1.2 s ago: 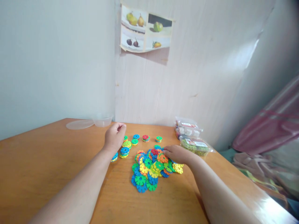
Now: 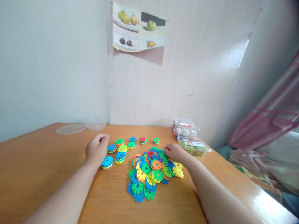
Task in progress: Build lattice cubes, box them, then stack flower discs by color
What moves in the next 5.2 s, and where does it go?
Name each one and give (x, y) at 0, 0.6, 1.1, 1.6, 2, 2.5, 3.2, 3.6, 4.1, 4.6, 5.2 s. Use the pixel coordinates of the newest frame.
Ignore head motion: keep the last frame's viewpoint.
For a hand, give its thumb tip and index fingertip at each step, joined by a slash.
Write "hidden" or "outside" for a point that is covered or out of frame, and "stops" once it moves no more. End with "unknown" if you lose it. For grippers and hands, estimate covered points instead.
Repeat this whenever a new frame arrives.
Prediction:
blue flower disc: hidden (153, 157) (153, 157) (153, 156) (163, 150) (163, 150) (163, 150) hidden hidden hidden hidden
orange flower disc: (156, 165) (156, 165) (156, 165) (156, 165) (156, 165) (156, 164) (168, 143) (163, 149) (163, 149) (163, 149) hidden
green flower disc: hidden hidden hidden hidden hidden hidden (157, 166) (157, 166) (156, 166) (165, 144) (163, 151)
left hand: (108, 136)/(108, 138) (110, 136)/(111, 139) (113, 136)/(113, 139) (114, 136)/(113, 139) (114, 136)/(113, 139) (114, 136)/(114, 138) (114, 136)/(114, 139) (118, 138)/(118, 139) (128, 143)/(127, 136) (127, 143)/(126, 138) (127, 143)/(126, 140)
right hand: (165, 150)/(166, 155) (163, 152)/(161, 154) (159, 158)/(163, 158) (152, 156)/(157, 155) (162, 150)/(167, 154) (157, 165)/(159, 159) (164, 149)/(165, 145) (163, 151)/(167, 153) (158, 173)/(157, 161) (164, 148)/(165, 144) (161, 155)/(162, 152)

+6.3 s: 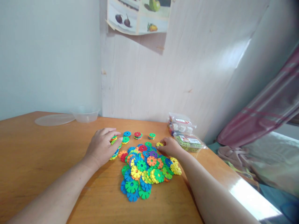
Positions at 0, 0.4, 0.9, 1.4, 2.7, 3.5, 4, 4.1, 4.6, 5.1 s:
orange flower disc: (152, 161) (151, 161) (160, 144) (160, 144) hidden hidden hidden hidden hidden hidden
purple flower disc: (153, 154) (153, 154) (153, 154) (153, 154) (160, 143) (160, 144) hidden hidden hidden hidden
green flower disc: hidden hidden hidden hidden (154, 154) (162, 140) (159, 146) hidden hidden hidden
purple flower disc: hidden hidden hidden hidden hidden (154, 155) (154, 155) (153, 154) (156, 147) (161, 144)
right hand: (158, 147)/(162, 146) (153, 162)/(157, 157) (157, 151)/(159, 147) (159, 146)/(161, 145) (159, 145)/(161, 144) (160, 143)/(162, 142) (158, 150)/(159, 148) (156, 155)/(158, 152) (158, 144)/(159, 146) (165, 142)/(166, 145)

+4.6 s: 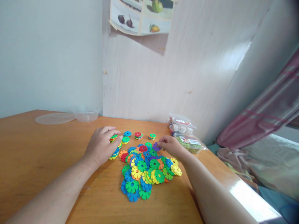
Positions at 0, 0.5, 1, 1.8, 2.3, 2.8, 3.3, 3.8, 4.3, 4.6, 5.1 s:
green flower disc: (154, 164) (154, 164) (154, 163) (151, 157) (151, 158) (162, 142) (161, 144) hidden hidden hidden hidden
green flower disc: hidden hidden hidden hidden hidden (150, 155) (150, 155) (150, 155) (150, 156) (154, 148) (160, 144)
right hand: (159, 145)/(160, 146) (165, 143)/(167, 146) (156, 167)/(159, 160) (154, 159)/(152, 154) (154, 165)/(151, 155) (161, 145)/(163, 141) (162, 148)/(163, 141) (154, 155)/(156, 152) (151, 162)/(154, 156) (155, 151)/(157, 148) (161, 146)/(163, 141)

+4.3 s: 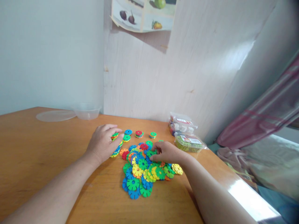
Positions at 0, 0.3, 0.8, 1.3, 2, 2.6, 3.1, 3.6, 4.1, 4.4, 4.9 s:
green flower disc: (151, 154) (154, 146) (161, 142) (161, 142) hidden hidden hidden hidden hidden hidden hidden
green flower disc: (156, 161) (156, 161) (156, 161) (155, 161) (162, 142) (161, 143) (161, 143) hidden hidden hidden hidden
green flower disc: hidden hidden hidden hidden (164, 158) (164, 159) (162, 152) (161, 143) stops
blue flower disc: (169, 161) (169, 161) (169, 161) (169, 161) (169, 161) (169, 161) (169, 161) (169, 161) (169, 160) (169, 158) (166, 152)
right hand: (152, 160)/(155, 155) (155, 150)/(158, 146) (161, 144)/(164, 140) (158, 166)/(160, 158) (165, 140)/(167, 143) (165, 164)/(165, 156) (163, 157)/(164, 152) (163, 143)/(164, 140) (172, 165)/(174, 159) (172, 163)/(173, 157) (168, 150)/(170, 149)

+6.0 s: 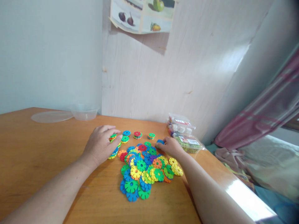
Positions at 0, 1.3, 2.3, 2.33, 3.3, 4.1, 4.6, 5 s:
orange flower disc: (121, 153) (121, 153) (125, 158) (125, 158) (122, 158) (124, 140) stops
left hand: (121, 136)/(120, 134) (104, 127)/(106, 128) (101, 127)/(104, 128) (101, 127)/(104, 128) stops
right hand: (157, 144)/(164, 147) (135, 156)/(134, 148) (126, 162)/(130, 154) (124, 163)/(130, 154) (126, 163)/(126, 156) (129, 141)/(131, 138) (139, 169)/(143, 159) (142, 166)/(143, 161)

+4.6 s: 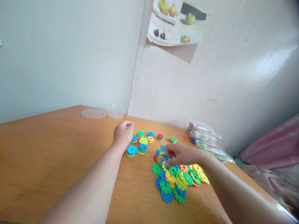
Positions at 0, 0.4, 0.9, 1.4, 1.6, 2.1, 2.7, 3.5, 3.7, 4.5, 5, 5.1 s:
blue flower disc: (166, 161) (167, 162) (164, 136) (161, 136) (161, 136) (161, 136) hidden hidden hidden hidden hidden hidden
red flower disc: (170, 150) (170, 150) (170, 150) (170, 150) (170, 150) (169, 147) (161, 135) stops
orange flower disc: hidden hidden hidden hidden hidden hidden (166, 152) (164, 145) (156, 138) (151, 138) stops
yellow flower disc: hidden hidden (164, 164) (164, 164) (164, 164) (164, 164) (164, 164) (164, 164) (164, 164) (164, 164) (162, 155) (156, 147)
right hand: (168, 166)/(169, 158) (169, 164)/(169, 160) (165, 135)/(167, 136) unknown

